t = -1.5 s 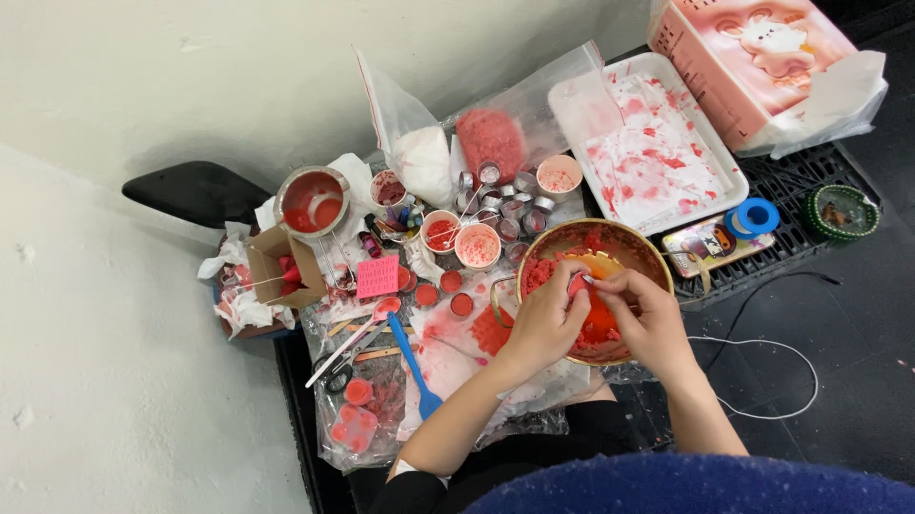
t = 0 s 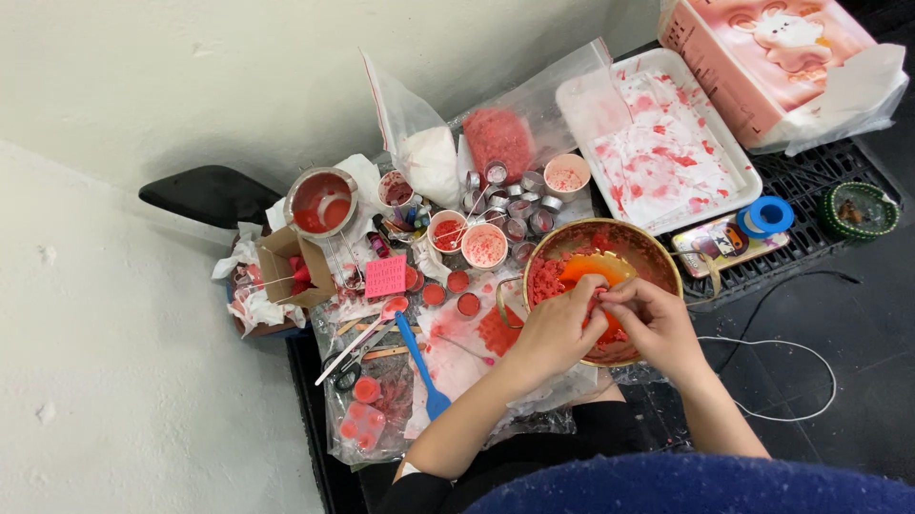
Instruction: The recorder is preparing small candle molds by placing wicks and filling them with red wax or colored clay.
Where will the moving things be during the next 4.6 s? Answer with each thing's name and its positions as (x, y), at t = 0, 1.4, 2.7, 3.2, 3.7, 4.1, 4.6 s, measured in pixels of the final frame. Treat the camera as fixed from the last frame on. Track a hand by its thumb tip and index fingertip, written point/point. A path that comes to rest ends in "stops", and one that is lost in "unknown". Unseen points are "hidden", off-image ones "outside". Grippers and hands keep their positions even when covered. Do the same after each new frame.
metal tealight cup with red wax: (600, 294) (583, 284) (588, 284) (590, 288) (586, 284) (580, 294) (580, 295)
left hand: (602, 313)/(595, 286) (584, 295)/(589, 274) (591, 300)/(583, 269) (596, 307)/(576, 281) (571, 287)/(582, 263) (556, 283)/(580, 277) (555, 274)/(595, 281)
right hand: (609, 307)/(607, 303) (615, 292)/(614, 271) (614, 305)/(613, 293) (619, 298)/(612, 287) (621, 295)/(628, 288) (619, 308)/(620, 294) (624, 306)/(627, 288)

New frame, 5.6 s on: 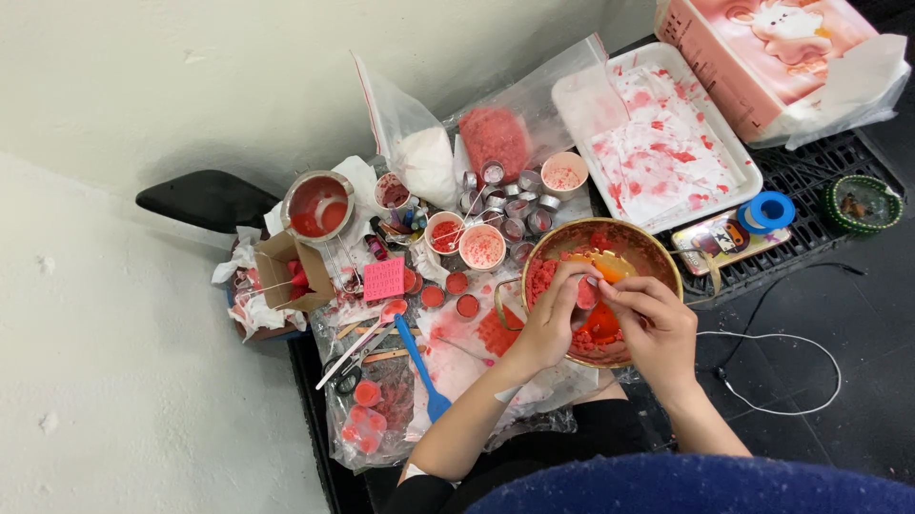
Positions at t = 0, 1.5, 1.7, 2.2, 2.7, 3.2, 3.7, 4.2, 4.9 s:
small metal scraper blade: hidden hidden (629, 274) (619, 276) (608, 278) (608, 280) (592, 280) (605, 277) (622, 274)
left hand: (570, 280)/(594, 276) (591, 290)/(601, 267) (582, 289)/(593, 268) (593, 301)/(602, 278) (572, 291)/(586, 263) (565, 289)/(588, 259) (571, 297)/(589, 275) (575, 303)/(594, 287) (573, 303)/(589, 281)
right hand: (610, 298)/(607, 287) (617, 294)/(616, 289) (640, 284)/(644, 274) (610, 285)/(609, 280) (621, 288)/(612, 258) (621, 286)/(613, 264) (623, 294)/(607, 277) (622, 305)/(602, 286) (645, 283)/(639, 275)

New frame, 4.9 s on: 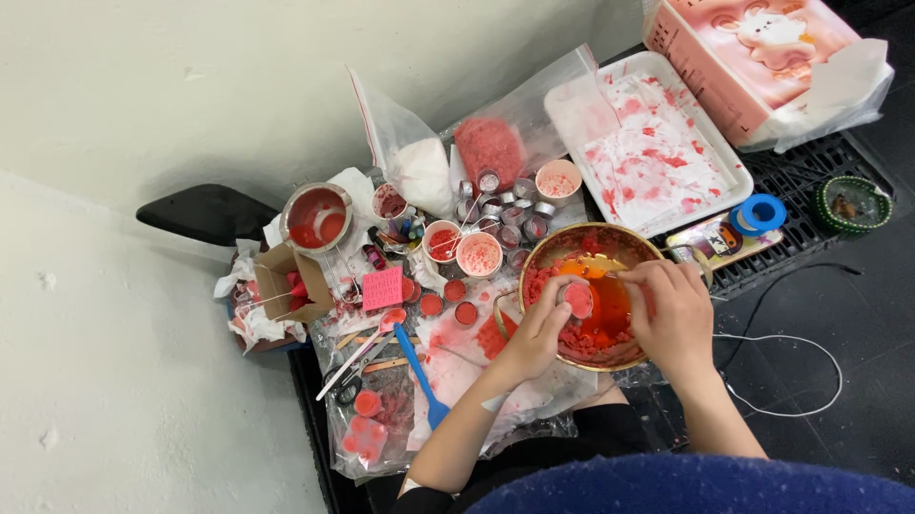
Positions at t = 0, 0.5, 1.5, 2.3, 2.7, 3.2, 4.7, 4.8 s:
small metal scraper blade: (612, 276) (618, 274) (593, 284) hidden hidden hidden hidden hidden
left hand: (565, 306)/(581, 284) (582, 317)/(574, 272) (584, 317)/(579, 272) (589, 325)/(586, 286) (587, 321)/(585, 280) (592, 317)/(584, 280) (550, 294)/(569, 275) (552, 296)/(569, 273)
right hand: (634, 284)/(628, 276) (637, 282)/(630, 266) (608, 296)/(603, 286) (600, 308)/(604, 302) (600, 309)/(602, 303) (602, 298)/(602, 294) (594, 302)/(597, 292) (592, 301)/(595, 291)

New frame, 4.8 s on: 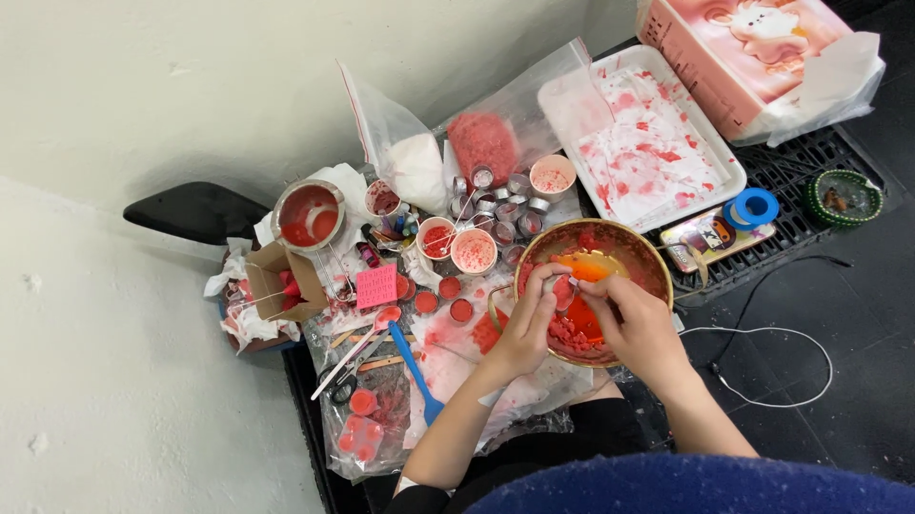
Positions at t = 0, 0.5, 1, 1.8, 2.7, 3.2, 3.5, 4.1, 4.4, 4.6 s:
left hand: (550, 294)/(566, 271) (553, 302)/(566, 278) (556, 309)/(568, 283) (551, 308)/(564, 282) (579, 316)/(560, 278) (583, 316)/(566, 279) (580, 310)/(564, 279) (567, 309)/(574, 279) (567, 310)/(576, 280) (563, 303)/(570, 276)
right hand: (589, 299)/(593, 289) (592, 303)/(593, 294) (593, 305)/(592, 299) (620, 290)/(609, 269) (593, 301)/(584, 294) (598, 295)/(588, 285) (606, 296)/(593, 280) (603, 304)/(594, 286) (599, 301)/(590, 288) (593, 310)/(577, 296)

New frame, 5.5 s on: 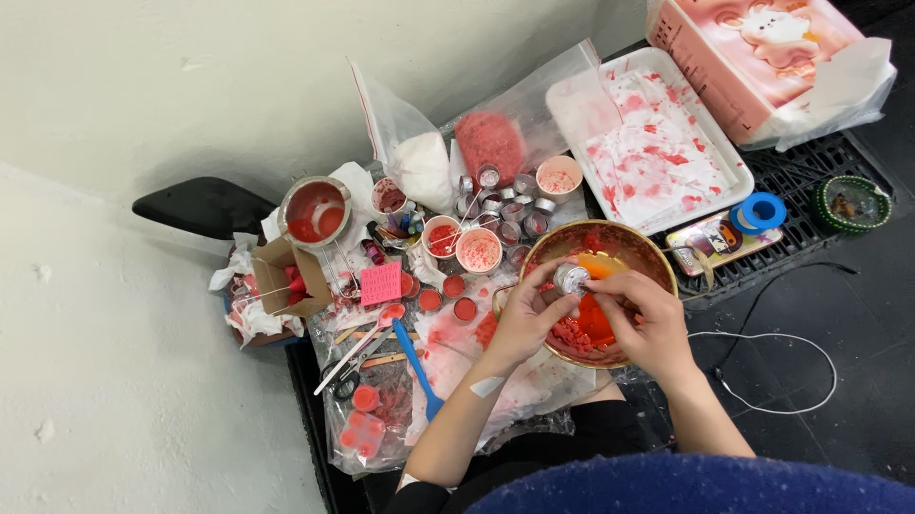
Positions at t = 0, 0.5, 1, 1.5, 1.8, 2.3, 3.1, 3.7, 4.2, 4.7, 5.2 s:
metal tealight cup with red wax: (572, 278) (565, 281) (567, 282) (489, 298) (383, 329) (452, 330) stops
metal tealight cup with red wax: (429, 300) (429, 300) (429, 300) (429, 300) (429, 300) (429, 300) (485, 282) (586, 277) (584, 278) (583, 284) (582, 289)
small metal scraper blade: hidden hidden hidden (633, 287) (612, 277) (607, 272) (621, 276) hidden hidden hidden hidden
left hand: (576, 301)/(573, 261) (572, 303)/(566, 263) (575, 306)/(565, 265) (505, 314)/(486, 279) (408, 333)/(383, 319) (473, 340)/(444, 312) (503, 297)/(479, 266) (592, 302)/(585, 254) (592, 296)/(588, 255) (594, 303)/(588, 260) (600, 306)/(591, 266)
right hand: (604, 298)/(595, 283) (601, 298)/(589, 283) (599, 299)/(590, 285) (619, 278)/(623, 266) (591, 269)/(608, 267) (585, 270)/(608, 273) (603, 274)/(600, 259) (613, 291)/(611, 275) (615, 285)/(611, 274) (609, 288)/(606, 274) (603, 291)/(600, 281)

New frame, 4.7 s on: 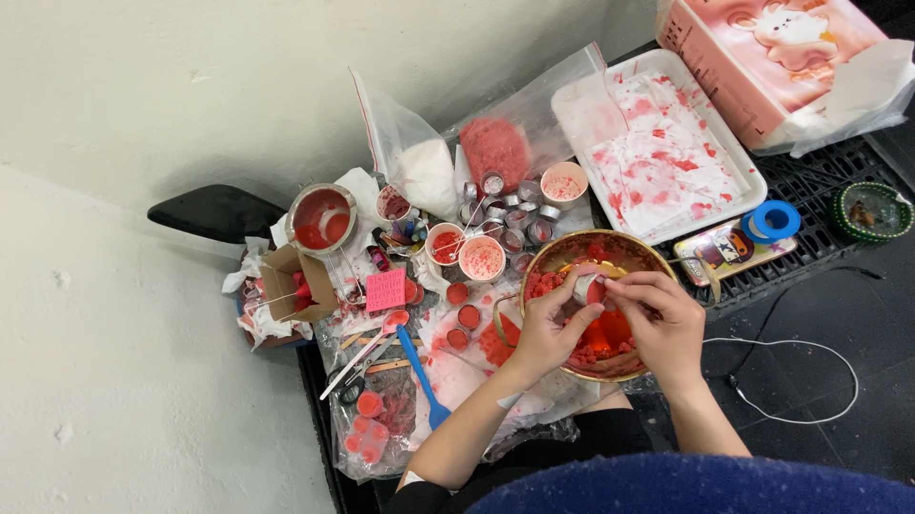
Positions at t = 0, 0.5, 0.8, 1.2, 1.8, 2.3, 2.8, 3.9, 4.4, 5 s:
metal tealight cup with red wax: (589, 290) (588, 295) (592, 295) (594, 297) (597, 301) (604, 305) (588, 295) (583, 291) (591, 302) (587, 299)
left hand: (600, 309)/(594, 265) (606, 313)/(597, 272) (610, 314)/(592, 273) (610, 317)/(593, 275) (619, 320)/(606, 283) (616, 327)/(611, 285) (586, 306)/(592, 269) (577, 308)/(568, 279) (594, 326)/(578, 292) (592, 319)/(580, 284)
right hand: (616, 294)/(613, 280) (610, 297)/(607, 287) (612, 295)/(610, 289) (616, 299)/(618, 290) (623, 301)/(622, 292) (633, 300)/(630, 298) (648, 289)/(638, 268) (636, 294)/(620, 270) (623, 305)/(623, 289) (599, 322)/(600, 306)

